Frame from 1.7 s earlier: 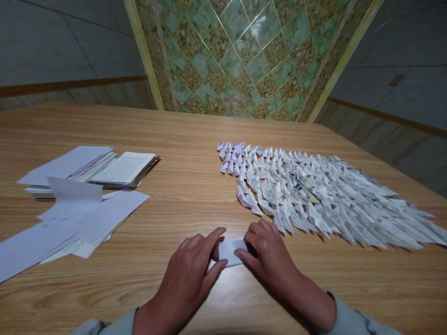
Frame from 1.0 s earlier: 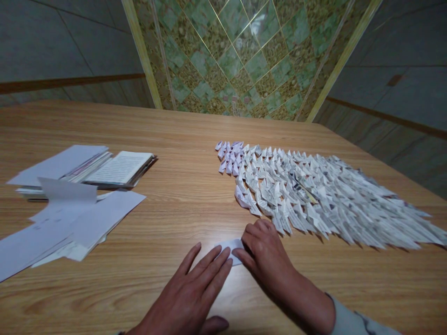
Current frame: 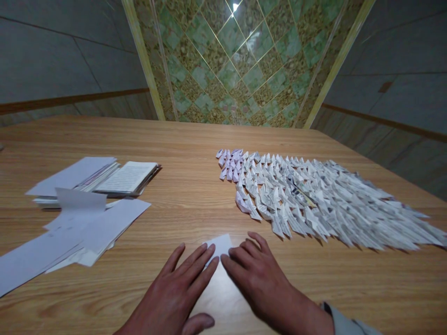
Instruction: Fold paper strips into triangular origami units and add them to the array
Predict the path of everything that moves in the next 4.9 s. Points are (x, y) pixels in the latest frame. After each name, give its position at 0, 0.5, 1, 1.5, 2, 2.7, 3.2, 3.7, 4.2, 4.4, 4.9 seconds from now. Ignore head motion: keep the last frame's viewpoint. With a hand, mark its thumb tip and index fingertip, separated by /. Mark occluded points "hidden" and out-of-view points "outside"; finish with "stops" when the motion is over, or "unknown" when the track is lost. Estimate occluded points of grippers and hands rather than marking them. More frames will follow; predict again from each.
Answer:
small folded white paper: (220, 248) (217, 249) (221, 250) (221, 250) (230, 248) (232, 259) (231, 252) (227, 253) (227, 252) (230, 249) (228, 247)
left hand: (204, 312)/(220, 264) (199, 310)/(214, 269) (201, 287)/(215, 268) (200, 262)/(208, 259) (224, 264)/(236, 254) (229, 269)/(228, 275) (225, 268)/(224, 273) (223, 265)/(217, 268) (221, 261)/(218, 261) (229, 267)/(228, 271) (221, 260)/(223, 267)
right hand: (231, 271)/(222, 263) (238, 262)/(228, 261) (231, 263)/(222, 258) (233, 262)/(224, 261) (232, 264)/(227, 240) (241, 255)/(235, 253) (242, 260)/(239, 263) (234, 266)/(238, 270) (235, 265)/(239, 266) (235, 263)/(238, 267) (231, 262)/(231, 262)

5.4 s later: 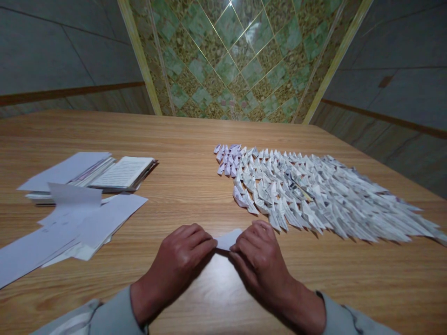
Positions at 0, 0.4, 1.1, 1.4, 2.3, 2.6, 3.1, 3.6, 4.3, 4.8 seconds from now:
small folded white paper: (227, 241) (228, 242) (230, 248) (229, 247) (230, 248) (225, 247) (228, 246) (231, 246) (231, 250) (235, 253)
left hand: (215, 248)/(216, 248) (220, 265)/(231, 257) (220, 275)/(233, 265) (219, 277)/(233, 265) (217, 273)/(235, 264) (214, 274)/(230, 264) (214, 277)/(230, 264) (234, 274)/(242, 266) (235, 271)/(241, 267) (230, 249)/(233, 247)
right hand: (232, 249)/(234, 258) (231, 255)/(233, 265) (240, 262)/(242, 265) (236, 251)/(242, 251) (239, 239)/(241, 242) (234, 265)/(231, 262) (252, 246)/(249, 252) (239, 245)/(238, 238) (238, 239)/(239, 242) (236, 240)/(241, 245)

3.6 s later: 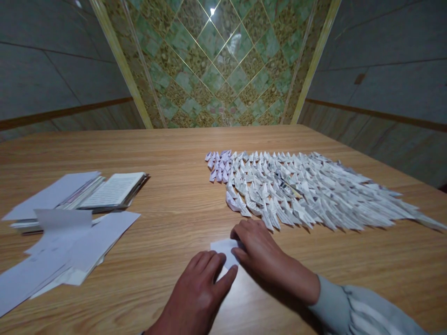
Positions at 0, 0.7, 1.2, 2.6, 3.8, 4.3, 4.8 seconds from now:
small folded white paper: (226, 252) (227, 256) (231, 258) (227, 258) (225, 264) (223, 248) (221, 247)
left hand: (230, 280)/(238, 270) (230, 276)/(237, 271) (225, 255)/(227, 252) (220, 267)/(227, 257) (221, 259)/(222, 253) (218, 250)/(215, 261) (213, 256)/(209, 262)
right hand: (235, 250)/(233, 243) (233, 244)/(234, 247) (232, 245)/(236, 250) (232, 269)/(231, 264) (232, 261)/(234, 259) (225, 246)/(230, 257) (226, 251)/(229, 254)

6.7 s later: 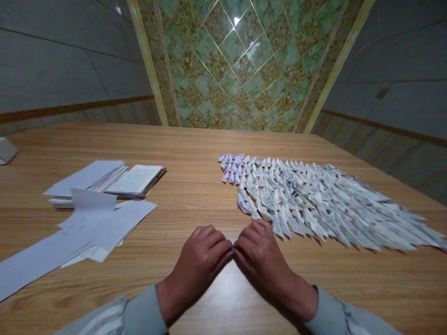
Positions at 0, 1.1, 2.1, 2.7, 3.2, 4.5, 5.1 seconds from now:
small folded white paper: (233, 244) (233, 253) (230, 245) (232, 246) (234, 245) (236, 249) (228, 256)
left hand: (234, 251)/(228, 254) (230, 249)/(227, 254) (232, 247)/(235, 248) (237, 262)/(237, 251) (238, 257)/(234, 251) (233, 265)/(238, 233) (226, 248)/(227, 249)
right hand: (233, 244)/(237, 254) (234, 248)/(239, 256) (236, 247)/(235, 251) (234, 249)/(237, 255) (237, 246)/(238, 252) (241, 248)/(234, 240) (235, 255)/(228, 253)

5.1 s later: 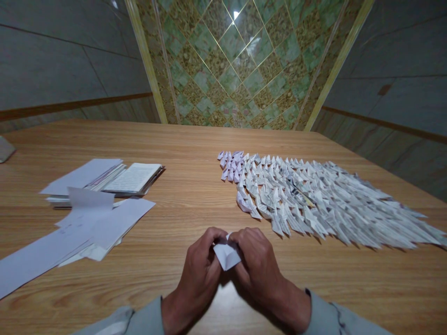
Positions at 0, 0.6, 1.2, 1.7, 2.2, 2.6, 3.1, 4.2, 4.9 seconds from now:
small folded white paper: (227, 255) (227, 263) (229, 252) (231, 254) (233, 248) (228, 239) (229, 241) (232, 255) (230, 232)
left hand: (225, 247)/(226, 248) (229, 253)/(230, 261) (230, 244)/(229, 256) (230, 243)/(228, 256) (233, 245)/(227, 250) (229, 238)/(223, 244) (231, 245)/(227, 244) (224, 250)/(229, 252) (228, 240)/(220, 250)
right hand: (234, 254)/(227, 252) (233, 245)/(234, 251) (235, 242)/(236, 250) (236, 241)/(238, 251) (239, 234)/(239, 242) (236, 241)/(241, 251) (235, 241)/(241, 250) (237, 248)/(227, 253) (238, 236)/(244, 252)

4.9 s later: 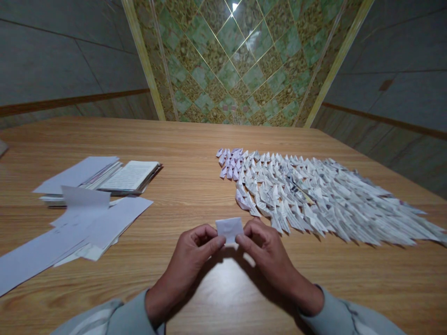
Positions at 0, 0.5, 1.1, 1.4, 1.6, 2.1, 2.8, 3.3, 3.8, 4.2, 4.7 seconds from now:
small folded white paper: (229, 231) (236, 240) (224, 238) (225, 245) (228, 248) (231, 245) (231, 248) (230, 246) (229, 243) (228, 244) (226, 241)
left hand: (226, 239)/(219, 249) (236, 249)/(228, 259) (226, 246)/(220, 261) (209, 255)/(210, 258) (222, 250)/(223, 254) (226, 248)/(223, 255) (221, 244)/(221, 251) (221, 240)/(218, 246) (219, 239)/(219, 241) (220, 239)/(219, 241) (223, 234)/(225, 238)
right hand: (237, 235)/(243, 250) (235, 233)/(248, 247) (232, 244)/(228, 246) (228, 246)/(233, 251) (229, 249)/(236, 255) (235, 254)/(238, 255) (241, 242)/(240, 250) (236, 237)/(239, 242) (235, 232)/(237, 235) (230, 236)/(232, 237) (228, 230)/(228, 234)

